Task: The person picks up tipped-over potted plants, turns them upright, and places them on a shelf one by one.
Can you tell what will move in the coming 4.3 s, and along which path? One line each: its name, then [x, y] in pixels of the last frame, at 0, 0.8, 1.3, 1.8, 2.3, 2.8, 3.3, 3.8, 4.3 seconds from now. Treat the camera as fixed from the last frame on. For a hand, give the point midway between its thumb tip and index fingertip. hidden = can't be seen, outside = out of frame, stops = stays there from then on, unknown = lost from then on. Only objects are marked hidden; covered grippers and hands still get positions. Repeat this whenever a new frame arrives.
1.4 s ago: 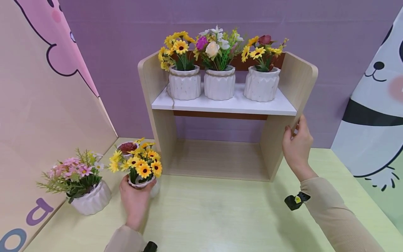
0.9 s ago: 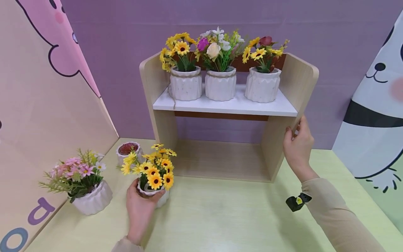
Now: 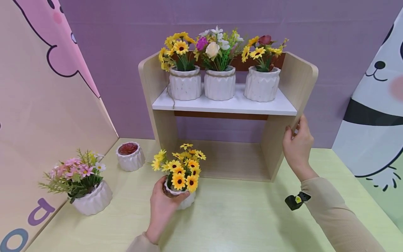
white pot of yellow sunflowers: [181, 181] [204, 172] [214, 165] [222, 163] [225, 160] [229, 158] [235, 156] [240, 154] [246, 153]
left hand: [173, 183] [196, 172] [205, 165] [213, 163] [217, 160] [220, 157] [226, 156] [231, 154] [236, 153]

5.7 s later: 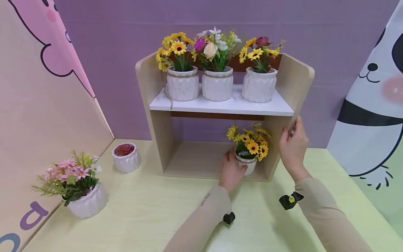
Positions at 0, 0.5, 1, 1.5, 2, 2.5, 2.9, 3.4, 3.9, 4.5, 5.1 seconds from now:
left hand: [232, 155] [229, 159] [218, 161] [206, 162] [197, 164] [181, 165] [169, 166] [148, 172] [126, 181] [99, 188] [88, 192]

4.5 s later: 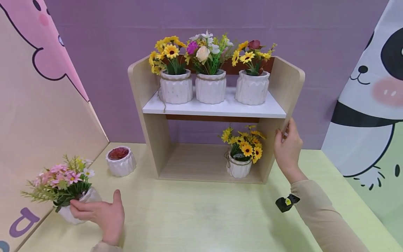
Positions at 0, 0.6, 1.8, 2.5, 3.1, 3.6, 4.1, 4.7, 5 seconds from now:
white pot of pink and white flowers: [72, 193] [71, 193] [69, 187] [74, 185] [90, 181] [104, 180] [119, 180] [147, 182] [159, 179]
left hand: [92, 192] [81, 197] [66, 185] [69, 185] [87, 182] [101, 181] [115, 182] [139, 182] [150, 179]

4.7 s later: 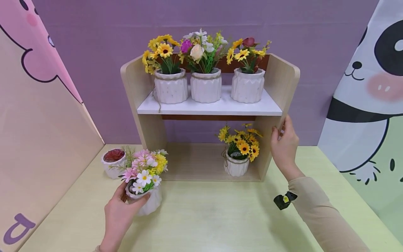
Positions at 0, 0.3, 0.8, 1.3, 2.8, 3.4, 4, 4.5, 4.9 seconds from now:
white pot of pink and white flowers: [144, 184] [155, 180] [175, 176] [188, 169] [206, 156] [208, 153] stops
left hand: [135, 184] [147, 181] [166, 177] [178, 171] [197, 157] [200, 154] stops

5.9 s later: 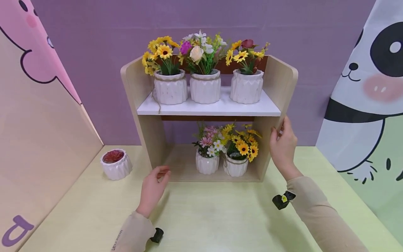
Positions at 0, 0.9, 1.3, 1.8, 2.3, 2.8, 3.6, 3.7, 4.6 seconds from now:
left hand: [166, 169] [130, 167] [116, 166] [110, 165] [109, 160] stops

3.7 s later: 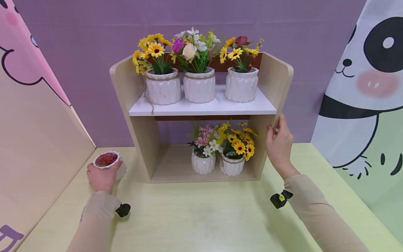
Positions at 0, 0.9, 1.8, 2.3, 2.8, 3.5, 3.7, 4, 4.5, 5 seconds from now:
white pot with red succulent: [110, 166] [108, 168] [117, 171] [121, 176] [135, 176] [158, 175] [164, 174] [169, 171] [175, 167] [176, 165]
left hand: [104, 162] [103, 163] [112, 167] [114, 173] [128, 173] [151, 172] [156, 171] [162, 168] [168, 164] [168, 161]

